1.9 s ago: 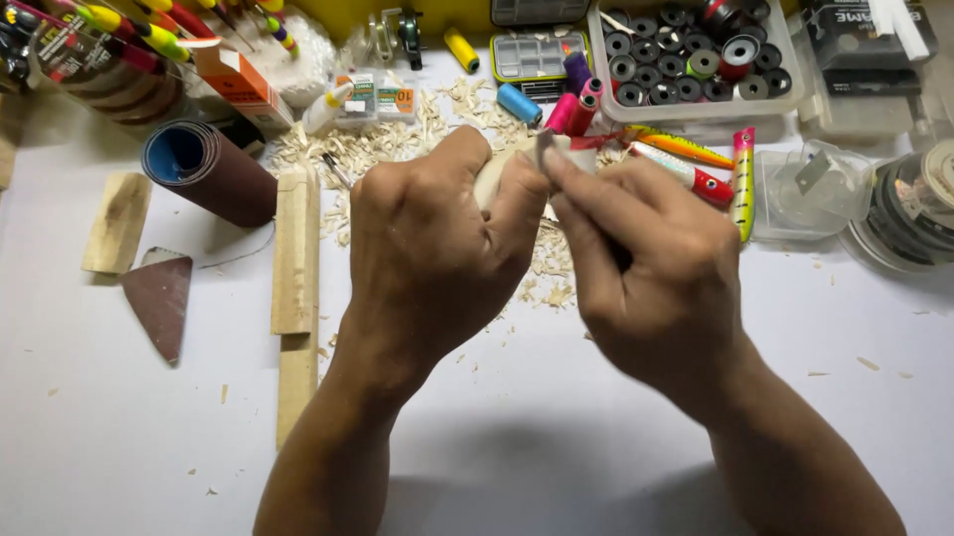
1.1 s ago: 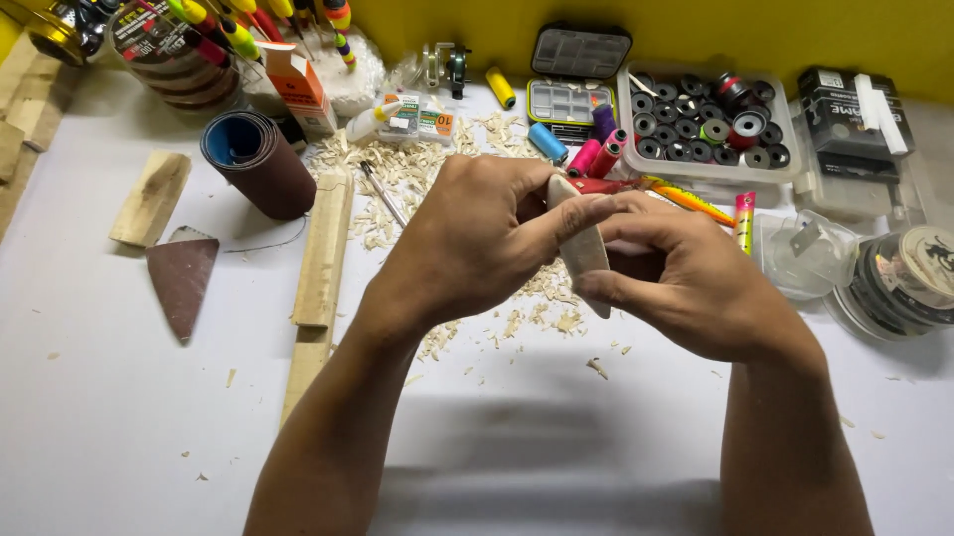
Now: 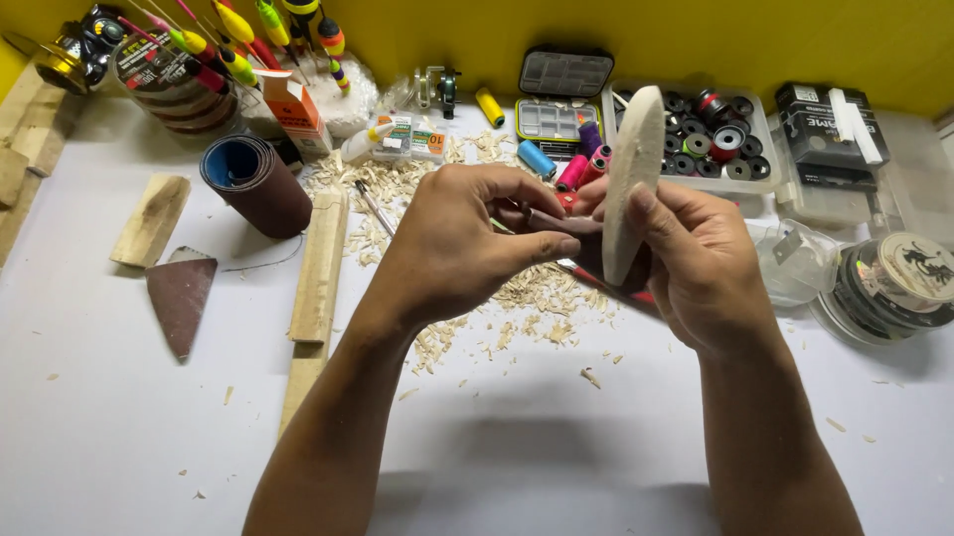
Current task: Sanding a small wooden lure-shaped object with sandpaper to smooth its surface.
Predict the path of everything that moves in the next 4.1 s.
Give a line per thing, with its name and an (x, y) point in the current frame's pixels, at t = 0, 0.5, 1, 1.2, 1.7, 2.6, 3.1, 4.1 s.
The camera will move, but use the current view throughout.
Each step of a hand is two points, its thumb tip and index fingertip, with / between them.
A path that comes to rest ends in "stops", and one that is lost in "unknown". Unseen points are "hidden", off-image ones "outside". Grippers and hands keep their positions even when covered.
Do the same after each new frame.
pale wooden lure body: (632, 185) (646, 180) (612, 214) (620, 210) (625, 225) (630, 201) (631, 203) (553, 168)
folded brown sandpaper piece: (563, 226) (550, 190) (571, 209) (572, 210) (585, 226) (584, 225) (521, 177) (526, 242)
left hand: (577, 250)/(576, 220) (562, 195)/(573, 79) (571, 220)/(594, 151) (563, 219)/(597, 156) (563, 236)/(604, 182) (582, 218)/(598, 188) (529, 186)/(555, 121) (544, 170)/(544, 171)
right hand: (636, 189)/(582, 202) (645, 201)/(635, 163) (645, 197)/(652, 179) (653, 195)/(675, 176) (658, 210)/(685, 207) (671, 190)/(708, 200) (718, 188)/(756, 193) (608, 215)/(630, 119)

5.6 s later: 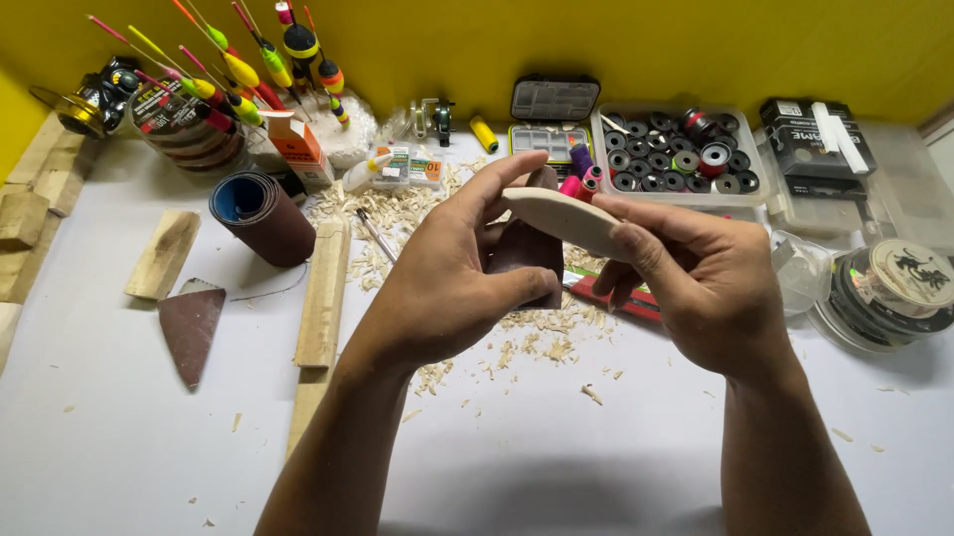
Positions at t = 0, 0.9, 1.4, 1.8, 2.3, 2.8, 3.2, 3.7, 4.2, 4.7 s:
pale wooden lure body: (574, 222) (594, 227) (653, 210) (602, 250) (627, 229) (641, 216) (604, 254) (636, 228) (632, 231) (601, 262)
folded brown sandpaper piece: (529, 250) (553, 208) (557, 259) (563, 259) (550, 272) (562, 275) (559, 270) (562, 275) (559, 274) (562, 266)
left hand: (552, 281)/(551, 161) (579, 230)/(557, 169) (594, 310)/(597, 190) (593, 324)/(608, 201) (585, 326)/(608, 206) (588, 328)/(611, 218) (592, 337)/(620, 226) (594, 331)/(612, 214) (591, 327)/(614, 212) (589, 335)/(622, 218)
right hand: (619, 233)/(599, 201) (634, 242)/(636, 184) (680, 192)/(714, 167) (631, 232)/(655, 204) (657, 206)/(672, 185) (670, 191)/(682, 174) (632, 227)/(647, 209) (670, 203)/(682, 191) (663, 221)/(688, 195) (637, 252)/(666, 220)

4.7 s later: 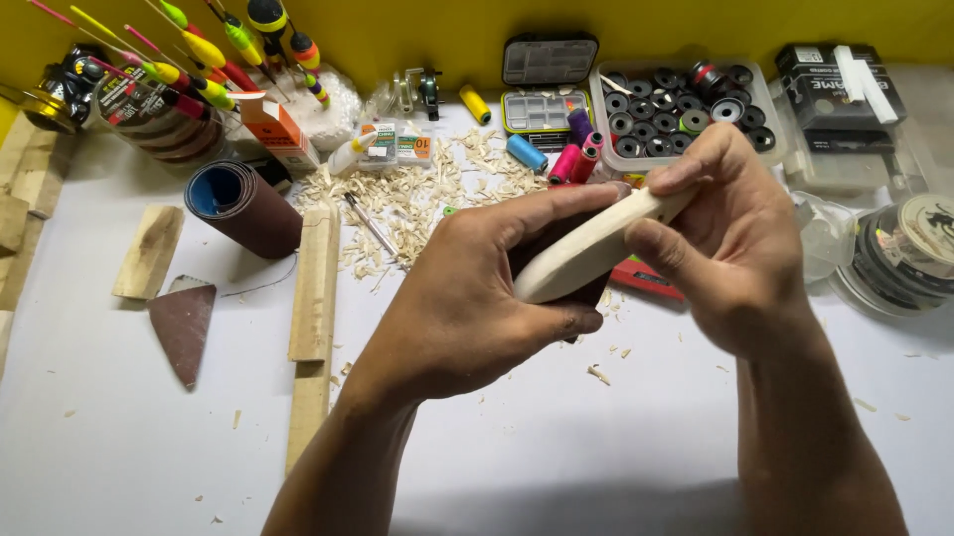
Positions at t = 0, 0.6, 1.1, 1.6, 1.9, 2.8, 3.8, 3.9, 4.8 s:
pale wooden lure body: (602, 243) (620, 232) (611, 258) (623, 240) (621, 248) (611, 234) (659, 211) (611, 251) (631, 237)
left hand: (589, 325)/(624, 194) (588, 328)/(623, 194) (588, 322)/(632, 196) (583, 324)/(625, 201) (586, 329)/(634, 203) (577, 319)/(612, 202) (585, 320)/(624, 199) (587, 326)/(634, 217) (587, 321)/(627, 203)
right hand: (642, 231)/(673, 192) (668, 225)/(705, 193) (644, 236)/(678, 211) (665, 213)/(692, 193) (662, 217)/(697, 194) (650, 205)/(681, 188) (695, 183)/(722, 169) (640, 223)/(674, 202) (672, 208)/(702, 188)

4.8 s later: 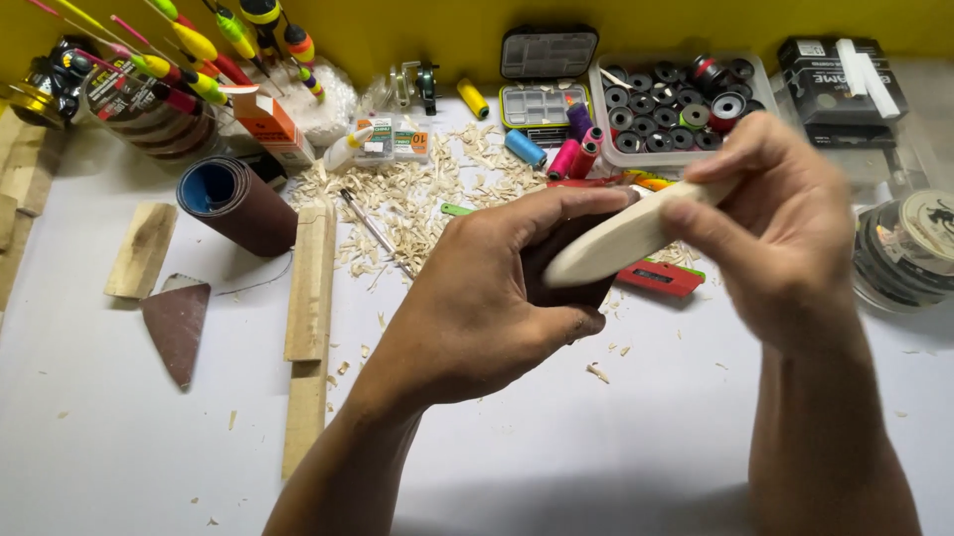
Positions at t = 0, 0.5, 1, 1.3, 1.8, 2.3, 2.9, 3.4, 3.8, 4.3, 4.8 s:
pale wooden lure body: (632, 235) (597, 241) (642, 228) (652, 230) (632, 246) (619, 263) (646, 245) (667, 240) (624, 279) (637, 253) (637, 235)
folded brown sandpaper piece: (560, 259) (556, 281) (558, 268) (565, 272) (568, 278) (588, 299) (564, 279) (560, 267) (573, 257) (569, 291) (544, 272)
left hand: (588, 323)/(627, 201) (604, 290)/(629, 209) (597, 317)/(625, 214) (604, 324)/(632, 216) (607, 327)/(633, 215) (613, 339)/(660, 232) (595, 320)/(628, 218) (597, 320)/(627, 210) (598, 333)/(647, 229) (613, 302)/(640, 228) (608, 274)/(620, 208)
right hand: (674, 206)/(704, 184) (613, 265)/(622, 206) (663, 242)/(678, 187) (675, 233)/(687, 188) (659, 261)/(664, 201) (631, 277)/(644, 228) (690, 245)/(680, 201) (731, 230)/(695, 194) (651, 280)/(635, 234) (711, 228)/(666, 215) (681, 276)/(669, 202)

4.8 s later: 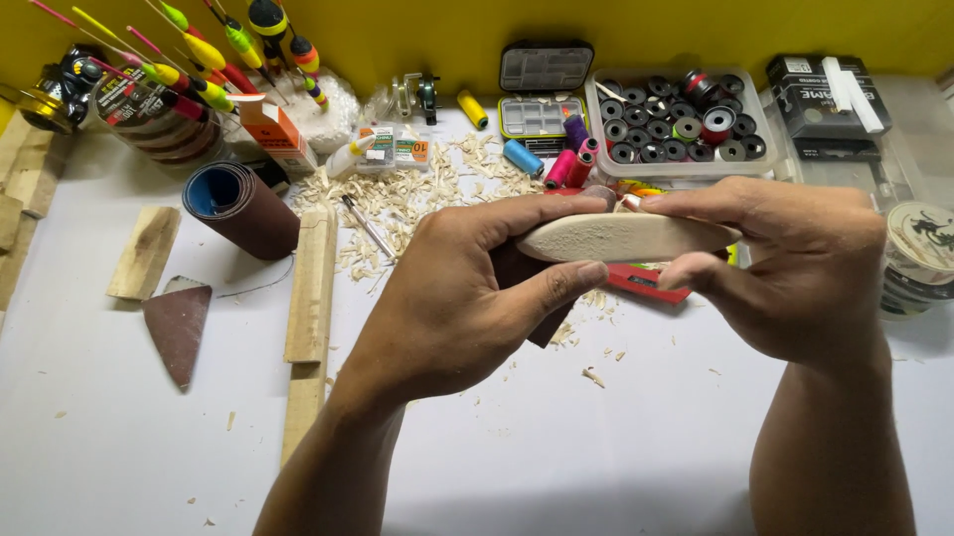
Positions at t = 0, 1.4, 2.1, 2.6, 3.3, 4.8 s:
pale wooden lure body: (629, 238) (629, 284) (665, 252) (650, 258) (652, 251) (673, 245)
folded brown sandpaper piece: (540, 272) (564, 269) (547, 273) (544, 272) (546, 273) (552, 273)
left hand: (601, 274)/(613, 212) (552, 317)/(626, 247) (557, 310)/(602, 225) (564, 305)/(608, 229) (555, 302)/(601, 229) (566, 303)/(611, 227)
right hand: (670, 278)/(660, 209) (651, 298)/(645, 247) (697, 251)/(685, 209) (679, 259)/(666, 219) (684, 251)/(674, 213) (705, 263)/(693, 205)

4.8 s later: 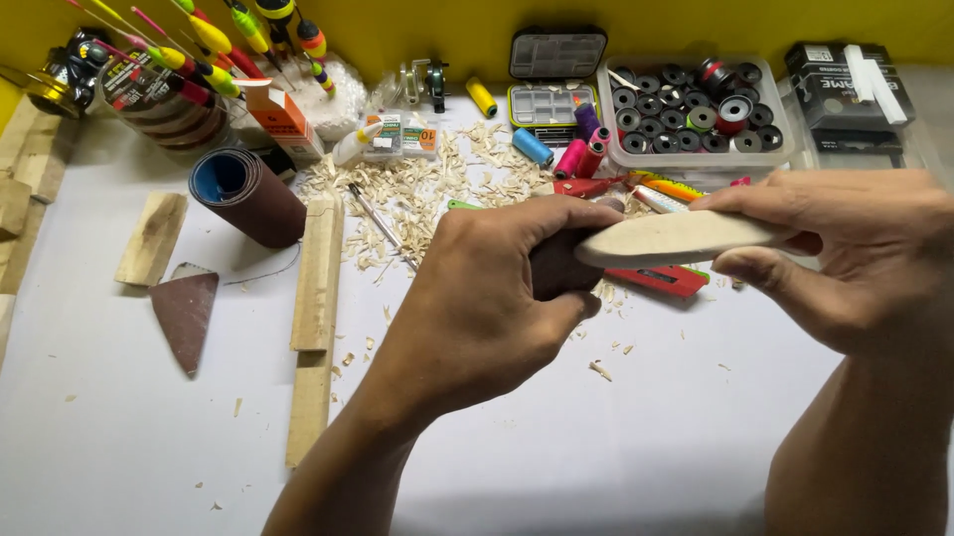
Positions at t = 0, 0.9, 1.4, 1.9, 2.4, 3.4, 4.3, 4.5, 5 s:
pale wooden lure body: (686, 238) (644, 262) (642, 264) (637, 241) (685, 260) (608, 151) (634, 177) (620, 180) (609, 173)
folded brown sandpaper piece: (560, 265) (570, 287) (562, 286) (552, 279) (634, 211) (695, 217) (707, 174) (713, 160) (644, 206)
left hand: (574, 296)/(622, 219) (612, 318)/(649, 224) (648, 311)/(656, 222) (647, 292)/(634, 219) (686, 327)/(681, 237) (587, 183)/(593, 154) (598, 230)/(621, 177) (592, 226)/(597, 178) (582, 219)/(590, 170)
right hand: (719, 256)/(707, 197) (702, 239)/(739, 291) (717, 213)/(730, 286) (851, 145)/(707, 175) (710, 250)/(620, 217) (745, 164)/(735, 137) (673, 188)/(685, 164) (688, 177)/(689, 126) (622, 225)/(626, 181)

